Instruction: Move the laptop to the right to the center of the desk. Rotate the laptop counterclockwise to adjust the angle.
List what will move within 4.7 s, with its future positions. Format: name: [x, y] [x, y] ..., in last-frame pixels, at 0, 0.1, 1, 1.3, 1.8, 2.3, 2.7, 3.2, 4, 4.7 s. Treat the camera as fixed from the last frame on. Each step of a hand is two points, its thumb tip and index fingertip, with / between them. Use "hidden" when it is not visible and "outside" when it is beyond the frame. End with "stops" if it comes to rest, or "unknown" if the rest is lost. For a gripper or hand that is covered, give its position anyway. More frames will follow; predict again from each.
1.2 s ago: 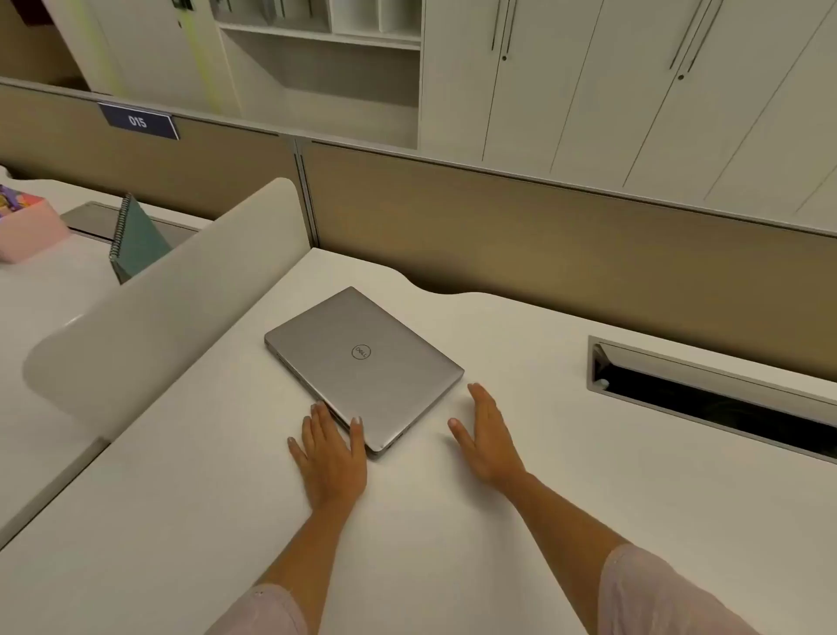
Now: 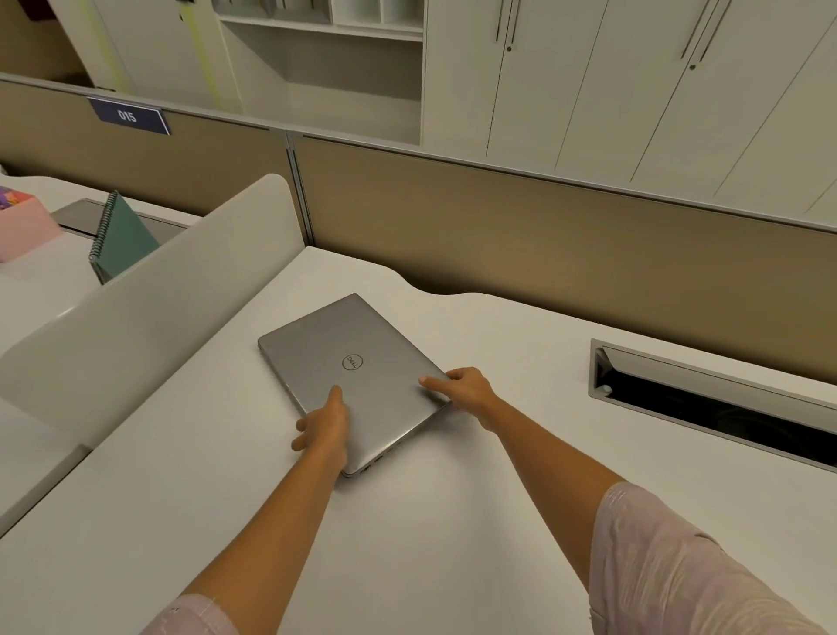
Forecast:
silver Dell laptop: [353, 365] [354, 369] [487, 459] [555, 537] outside outside outside outside outside [614, 626]
left hand: [336, 389]/[315, 423] [332, 390]/[316, 421] [441, 478]/[403, 503] [521, 546]/[457, 557] outside outside outside outside/[515, 632] outside outside
right hand: [420, 378]/[437, 387] [413, 382]/[437, 395] [565, 513]/[571, 511] [638, 620]/[651, 619] outside outside outside outside [647, 595]/[668, 534] [624, 529]/[649, 476]

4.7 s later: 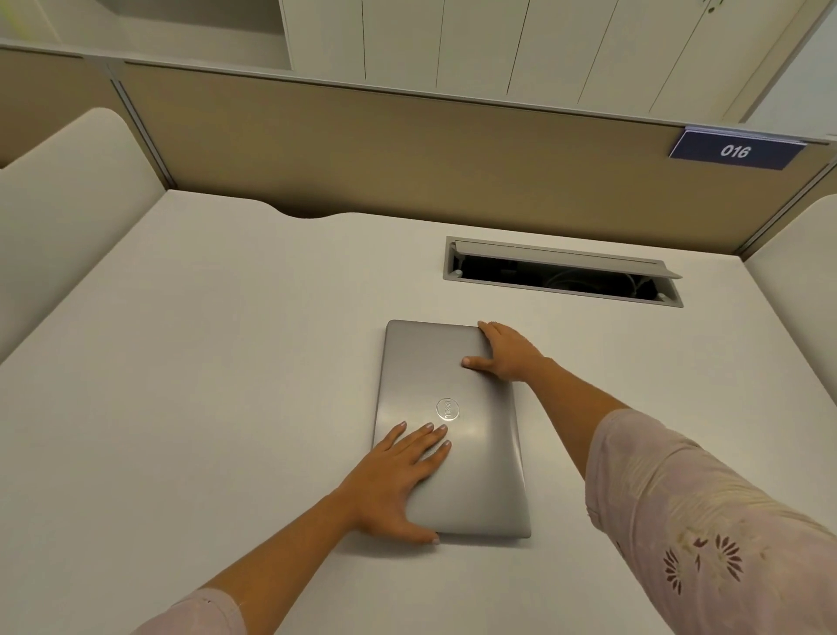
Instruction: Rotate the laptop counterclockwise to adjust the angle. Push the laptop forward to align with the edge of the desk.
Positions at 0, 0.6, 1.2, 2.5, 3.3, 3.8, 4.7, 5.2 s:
silver Dell laptop: [447, 412] [462, 407] [467, 417] [431, 395] [432, 394] [468, 403] [476, 405] [476, 406]
left hand: [441, 533]/[451, 438] [389, 484]/[430, 429] [440, 492]/[429, 419] [396, 466]/[407, 408] [390, 388]/[324, 381] [429, 386]/[366, 369] [434, 426]/[411, 376] [433, 469]/[429, 410]
right hand: [462, 359]/[483, 323] [507, 375]/[546, 366] [532, 425]/[555, 383] [447, 463]/[472, 408] [493, 402]/[521, 394] [526, 421]/[555, 421] [520, 432]/[545, 395] [505, 476]/[502, 433]

